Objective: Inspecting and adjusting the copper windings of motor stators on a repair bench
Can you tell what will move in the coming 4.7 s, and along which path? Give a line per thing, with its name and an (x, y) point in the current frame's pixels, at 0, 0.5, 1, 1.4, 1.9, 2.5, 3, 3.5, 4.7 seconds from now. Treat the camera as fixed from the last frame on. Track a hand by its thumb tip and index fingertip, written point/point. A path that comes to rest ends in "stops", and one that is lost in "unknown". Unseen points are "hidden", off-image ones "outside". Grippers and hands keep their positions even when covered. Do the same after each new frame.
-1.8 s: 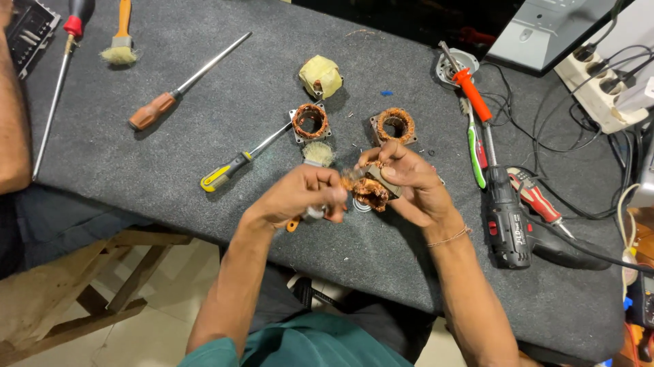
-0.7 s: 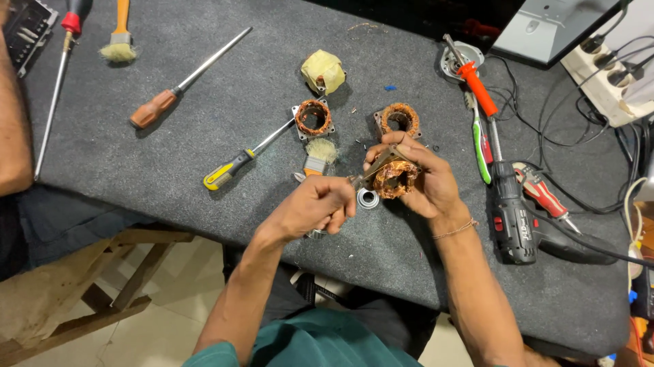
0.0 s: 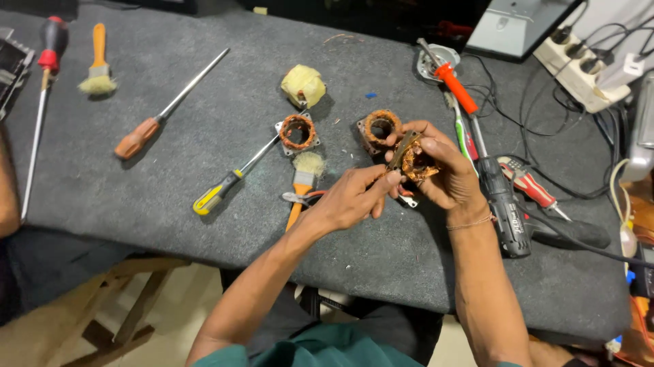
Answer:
thin motor stator with loose copper windings: (414, 157) (445, 133) (429, 140) (425, 147) (419, 148) (419, 149) (414, 147) stops
rotor shaft wrapped with copper wire: (376, 187) (397, 171) (382, 170) (382, 180) (379, 183) (382, 186) (385, 181) stops
left hand: (398, 176)/(394, 198) (414, 139)/(425, 174) (392, 136)/(411, 169) (398, 149)/(411, 160) (398, 154)/(404, 182) (401, 158)/(400, 191) (412, 167)/(402, 186) (406, 170)/(396, 195) (411, 177)/(400, 198)
right hand: (427, 141)/(404, 129) (460, 117)/(441, 102) (440, 118)/(418, 113) (427, 121)/(411, 121) (420, 121)/(405, 124) (425, 123)/(403, 127) (432, 120)/(410, 123) (410, 132)/(394, 127) (415, 159)/(394, 128)

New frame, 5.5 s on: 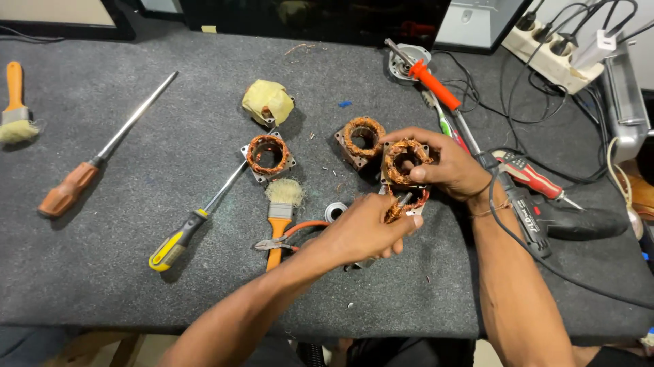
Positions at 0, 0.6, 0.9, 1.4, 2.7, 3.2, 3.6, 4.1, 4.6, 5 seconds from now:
thin motor stator with loose copper windings: (405, 163) (401, 162) (403, 171) (400, 172) (397, 154) (401, 153) (401, 153) (401, 152) (398, 158) (389, 168)
rotor shaft wrapped with copper wire: (390, 216) (392, 211) (395, 214) (393, 213) (386, 193) (389, 187) (393, 203) (398, 207) hidden hidden
left hand: (419, 218)/(408, 225) (406, 213)/(392, 229) (414, 212)/(400, 238) (412, 210)/(402, 233) (391, 200)/(377, 202) (388, 188)/(384, 177) (418, 203)/(405, 200) (411, 207)/(401, 207) (413, 211)/(421, 203) (406, 205)/(425, 188)
right hand: (408, 178)/(384, 141) (418, 183)/(379, 139) (434, 192)/(382, 153) (419, 200)/(380, 149) (435, 119)/(392, 127) (438, 119)/(397, 129) (438, 118)/(394, 130) (431, 117)/(391, 130) (426, 129)/(393, 128) (426, 159)/(382, 143)

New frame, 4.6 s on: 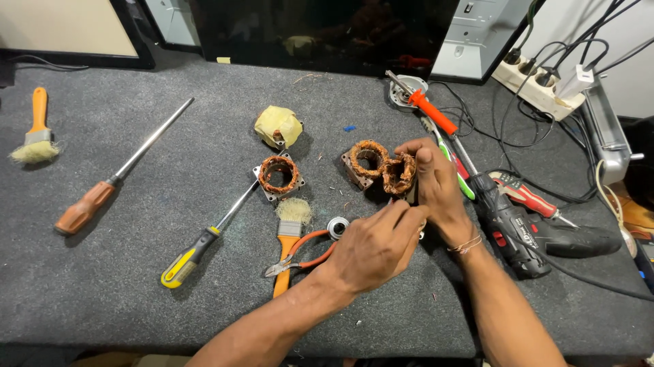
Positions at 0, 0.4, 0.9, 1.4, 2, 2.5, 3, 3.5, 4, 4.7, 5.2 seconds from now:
thin motor stator with loose copper windings: (401, 175) (394, 184) (391, 191) (390, 201) (388, 212) (389, 204) (386, 215) (396, 208) (408, 202) (419, 194) (422, 191)
rotor shaft wrapped with copper wire: hidden hidden hidden (374, 205) (369, 200) (359, 191) (363, 198) (361, 193) (361, 194) (371, 208) (364, 205)
left hand: (417, 224)/(424, 217) (411, 219)/(428, 203) (397, 197)/(414, 191) (412, 194)/(412, 189) (399, 182)/(400, 180) (393, 175)/(386, 177) (388, 176)/(377, 184) (405, 184)/(390, 173) (391, 176)/(380, 169) (392, 186)/(384, 169) (387, 186)/(387, 180)
right hand: (427, 148)/(395, 149) (429, 175)/(386, 162) (402, 171)/(378, 172) (385, 187)/(370, 188) (385, 187)/(361, 174) (374, 223)/(369, 194) (384, 227)/(382, 207) (400, 209)/(390, 194) (426, 202)/(396, 184) (437, 186)/(405, 173) (439, 180)/(409, 168)

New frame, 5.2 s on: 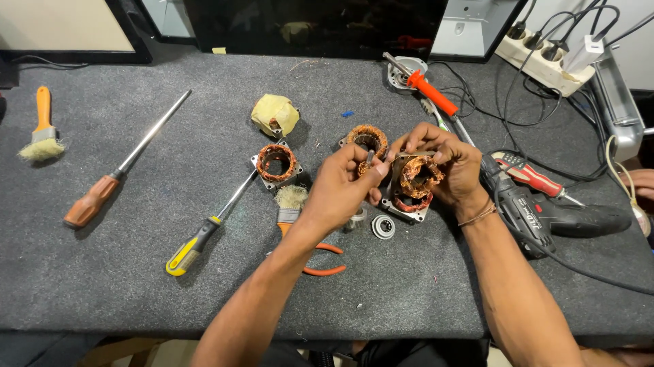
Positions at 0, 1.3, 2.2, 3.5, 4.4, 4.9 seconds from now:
thin motor stator with loose copper windings: (418, 173) (419, 171) (417, 163) (401, 161) (401, 152) (400, 148)
rotor shaft wrapped with copper wire: (361, 190) (359, 202) (373, 197) (384, 193) (374, 181) (369, 176)
left hand: (384, 169)/(383, 164) (377, 183)/(378, 183) (388, 191)/(386, 195) (396, 188)/(389, 193) (381, 175)/(383, 180) (376, 175)/(379, 184)
right hand: (435, 161)/(405, 150) (438, 163)/(416, 149) (436, 150)/(408, 139) (414, 148)/(391, 136) (397, 176)/(393, 128) (383, 181)/(391, 118)

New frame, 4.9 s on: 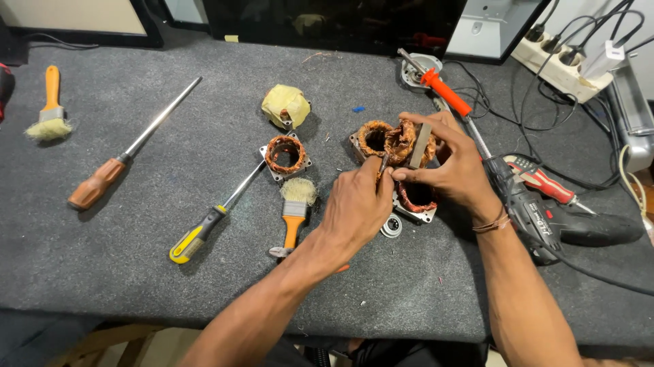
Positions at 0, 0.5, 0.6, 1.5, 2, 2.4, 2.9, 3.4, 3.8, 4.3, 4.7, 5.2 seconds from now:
thin motor stator with loose copper windings: (413, 146) (416, 145) (416, 143) (413, 139) (403, 154) (401, 172) (394, 181) (396, 189) (395, 192) (385, 196) (404, 190) (425, 183)
rotor shaft wrapped with copper wire: (380, 172) (382, 173) (385, 174) (423, 195) (395, 190) (393, 180) (369, 169) (375, 178) (375, 181) (347, 193) (341, 178) (344, 171)
left hand: (387, 172)/(389, 181) (391, 167)/(394, 169) (395, 170)/(398, 170) (424, 203)/(423, 200) (408, 183)/(418, 178) (397, 173)/(405, 164) (393, 150)/(401, 155) (398, 158)/(398, 164) (392, 166)/(386, 164) (381, 152)/(376, 153) (382, 158)/(378, 146) (372, 171)/(368, 177)
right hand: (394, 178)/(405, 114) (395, 175)/(408, 112) (397, 174)/(410, 111) (393, 169)/(404, 115) (395, 184)/(392, 132) (391, 198)/(379, 147) (387, 210)/(379, 164) (380, 213)/(382, 182) (381, 212)/(388, 193) (388, 217)/(363, 177) (414, 208)/(385, 171) (455, 190)/(419, 165)

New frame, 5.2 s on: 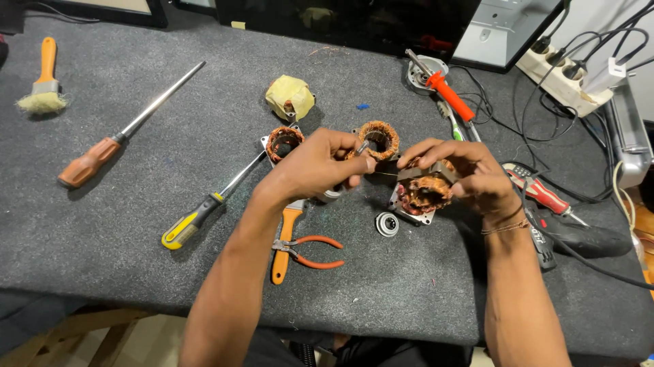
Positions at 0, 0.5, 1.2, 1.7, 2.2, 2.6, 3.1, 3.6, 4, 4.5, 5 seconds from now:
thin motor stator with loose copper windings: (426, 185) (443, 183) (453, 148) (431, 133) (414, 150) (415, 156) (409, 157) (409, 158) (409, 169) (425, 172) (422, 176)
rotor shaft wrapped with copper wire: (346, 168) (338, 146) (356, 150) (379, 176) (388, 192) (388, 195) (391, 203) (401, 199) (394, 181) (396, 182) (406, 183)
left hand: (374, 169)/(370, 176) (372, 150)/(366, 150) (382, 159)/(379, 162) (392, 178)/(394, 175) (397, 192)/(394, 187) (402, 197)/(398, 192) (386, 221)/(382, 209) (385, 207)/(388, 202) (404, 181)/(398, 182) (408, 193)/(417, 180) (396, 186)/(421, 174)
right hand: (456, 194)/(421, 166) (478, 198)/(432, 168) (484, 159)/(449, 115) (454, 147)/(439, 102) (401, 172)/(406, 121) (406, 176)/(401, 126) (399, 187)/(403, 133) (400, 185)/(401, 133) (398, 196)/(389, 147) (415, 196)/(402, 148) (408, 199)/(397, 148)

